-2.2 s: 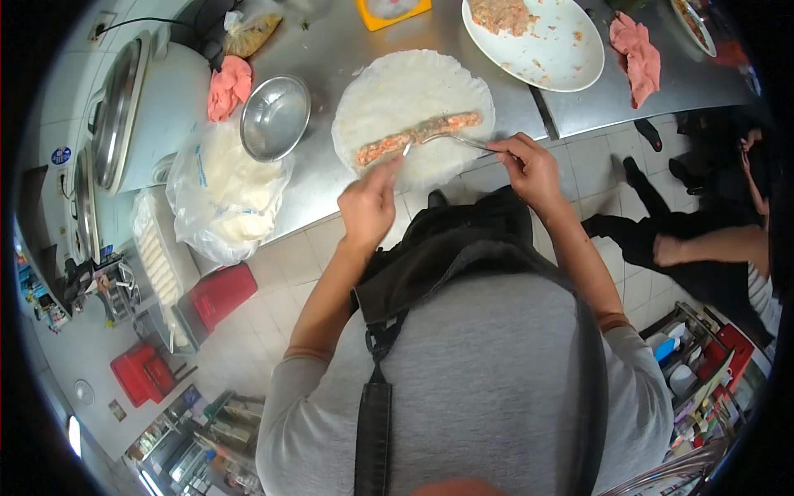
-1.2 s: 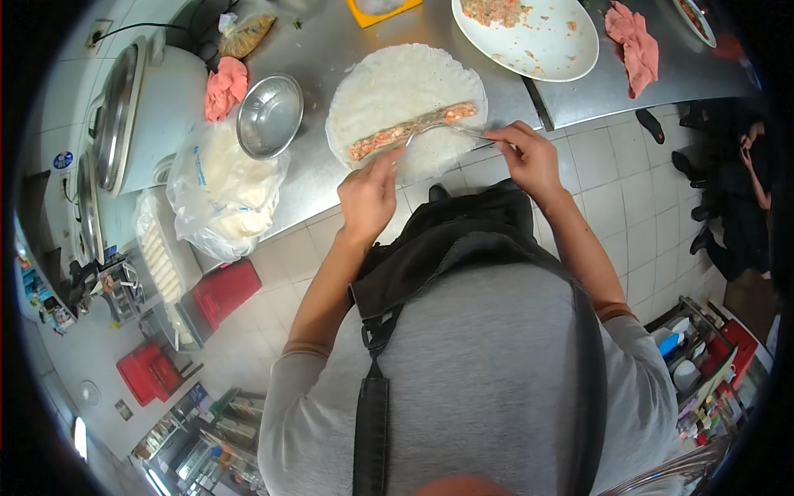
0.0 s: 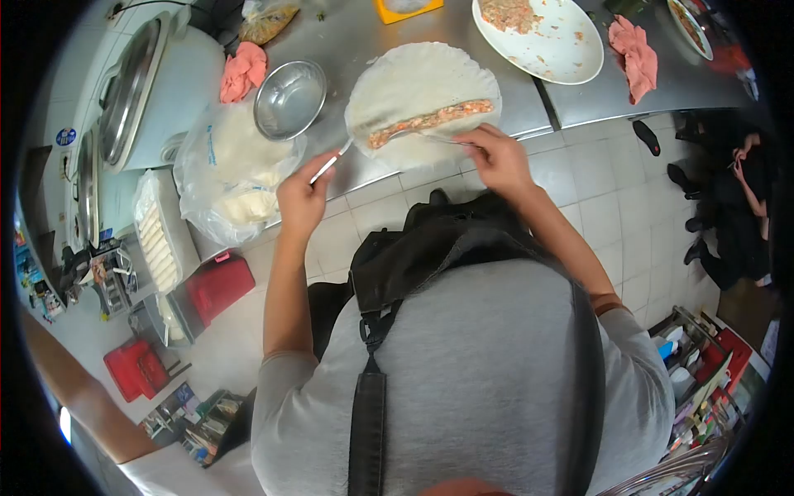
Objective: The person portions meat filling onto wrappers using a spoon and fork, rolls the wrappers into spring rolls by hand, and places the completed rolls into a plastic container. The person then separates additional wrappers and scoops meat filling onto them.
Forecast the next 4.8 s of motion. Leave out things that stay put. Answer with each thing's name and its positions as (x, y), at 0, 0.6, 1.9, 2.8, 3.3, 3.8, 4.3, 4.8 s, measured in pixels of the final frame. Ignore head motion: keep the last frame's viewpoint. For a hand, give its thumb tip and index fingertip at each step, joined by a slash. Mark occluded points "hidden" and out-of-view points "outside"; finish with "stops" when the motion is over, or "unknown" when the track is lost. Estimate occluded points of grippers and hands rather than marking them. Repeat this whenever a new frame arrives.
metal fork: (339, 155) (519, 62) (527, 54) stops
metal spoon: (447, 140) (561, 56) stops
left hand: (331, 164)/(335, 146) (490, 74)/(492, 46) (380, 145)/(378, 131) (384, 144)/(376, 110) (417, 134)/(410, 91) (433, 127)/(427, 76) (401, 181)/(402, 159) (347, 132)/(338, 126)
right hand: (470, 145)/(459, 137) (583, 90)/(581, 72) (486, 116)/(479, 97) (475, 120)/(465, 94) (455, 124)/(439, 100) (451, 124)/(437, 95) (466, 155)/(457, 148) (494, 100)/(499, 98)

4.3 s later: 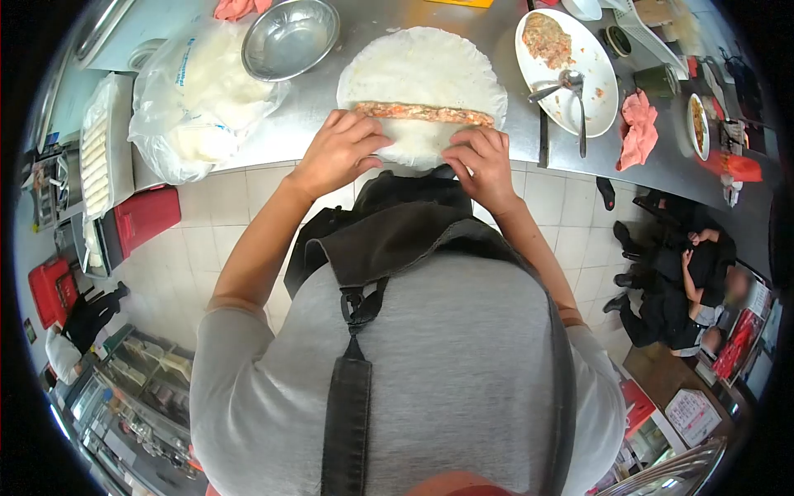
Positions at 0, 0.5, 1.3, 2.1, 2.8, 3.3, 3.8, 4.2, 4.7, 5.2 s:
left hand: (377, 166)/(389, 145) (338, 95)/(331, 84) (346, 115)/(346, 87) (291, 70)/(315, 41) (253, 30)/(276, 32) (446, 91)/(478, 95) (460, 80)/(499, 91) (460, 79)/(500, 92) (314, 19)/(339, 2) (272, 37)/(289, 39)
right hand: (452, 161)/(448, 152) (498, 117)/(503, 118) (490, 133)/(498, 112) (475, 125)/(484, 103) (472, 127)/(483, 103) (472, 129)/(486, 105) (471, 129)/(482, 105) (470, 129)/(479, 108) (467, 132)/(474, 110) (463, 133)/(471, 112)

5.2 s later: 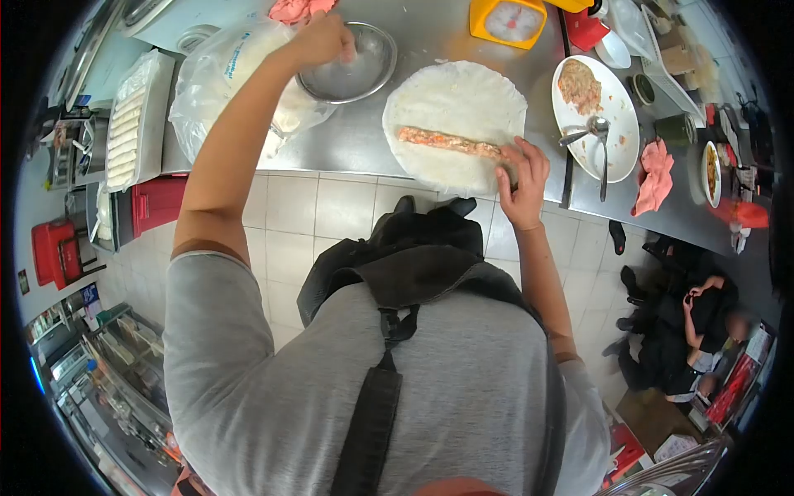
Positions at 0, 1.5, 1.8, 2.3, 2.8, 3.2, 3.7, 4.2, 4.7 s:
left hand: (326, 48)/(342, 53) (380, 107)/(417, 94) (366, 119)/(390, 111) (395, 110)/(401, 105) (416, 96)/(417, 93) (411, 84)/(423, 79) (382, 92)/(416, 67) (401, 91)/(446, 78) (328, 48)/(340, 50)
right hand: (497, 168)/(506, 149) (498, 168)/(506, 150) (470, 176)/(477, 156) (387, 160)/(383, 135) (397, 153)/(402, 127) (401, 149)/(410, 125) (403, 146)/(412, 127) (410, 143)/(417, 122) (481, 150)/(487, 128)

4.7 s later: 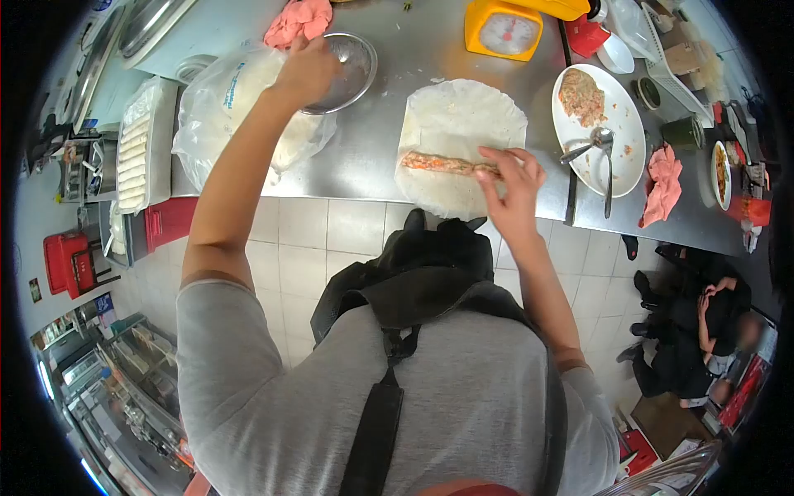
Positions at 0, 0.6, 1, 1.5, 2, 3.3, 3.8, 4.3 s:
left hand: (323, 74)/(335, 75) (352, 45)/(384, 48) (443, 143)/(459, 111) (490, 146)/(506, 115) (506, 125)/(519, 97) outside/(327, 23) (440, 153)/(445, 113) (508, 138)/(515, 102)
right hand: (478, 174)/(483, 152) (537, 201)/(543, 187) (534, 173)/(539, 160) (531, 170)/(535, 160) unknown

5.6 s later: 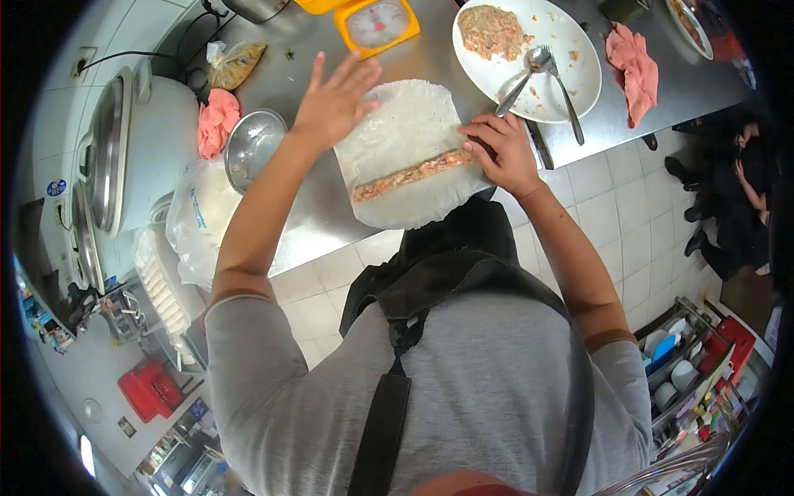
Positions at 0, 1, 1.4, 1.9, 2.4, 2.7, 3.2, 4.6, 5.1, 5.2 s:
spring roll wrapper with meat filling: (407, 154) (407, 154) (406, 154) (406, 154) (400, 146) (400, 136) stops
left hand: (373, 105)/(380, 68) (338, 186)/(338, 163) (351, 224)/(353, 212) (359, 226)/(365, 214) (347, 197)/(349, 193) (344, 173)/(341, 171) (349, 181)/(351, 178) (367, 192)/(346, 150) (378, 189)/(357, 136) (380, 183)/(359, 133)
right hand: (468, 145)/(466, 133) (471, 142)/(468, 130) (485, 182)/(481, 172) (476, 188)/(469, 179) (463, 159)/(460, 156) (460, 134)/(457, 130) (459, 140)/(452, 137) (456, 160)/(438, 143) (449, 163)/(430, 142) (445, 163)/(426, 142)

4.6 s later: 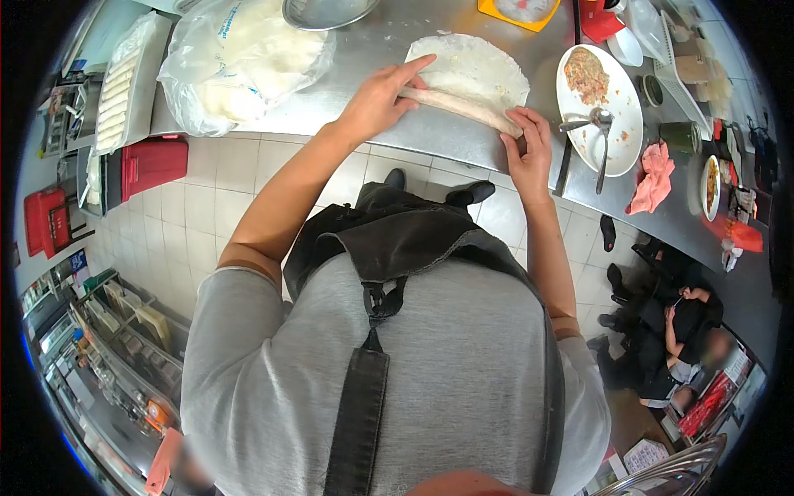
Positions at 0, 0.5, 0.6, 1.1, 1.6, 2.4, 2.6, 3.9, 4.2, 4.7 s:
left hand: (415, 106)/(435, 59) (425, 112)/(453, 57) (433, 107)/(462, 55) (441, 115)/(475, 63) (466, 123)/(502, 77) (490, 135)/(529, 91) (496, 139)/(531, 95) (423, 109)/(461, 53) (435, 113)/(467, 52) (412, 105)/(446, 48)
right hand: (506, 135)/(508, 113) (497, 135)/(500, 107) (496, 132)/(499, 105) (493, 133)/(497, 103) (491, 134)/(497, 105) (504, 142)/(523, 112) (507, 140)/(521, 112) (497, 140)/(498, 106) (475, 134)/(474, 96) (492, 140)/(492, 97)

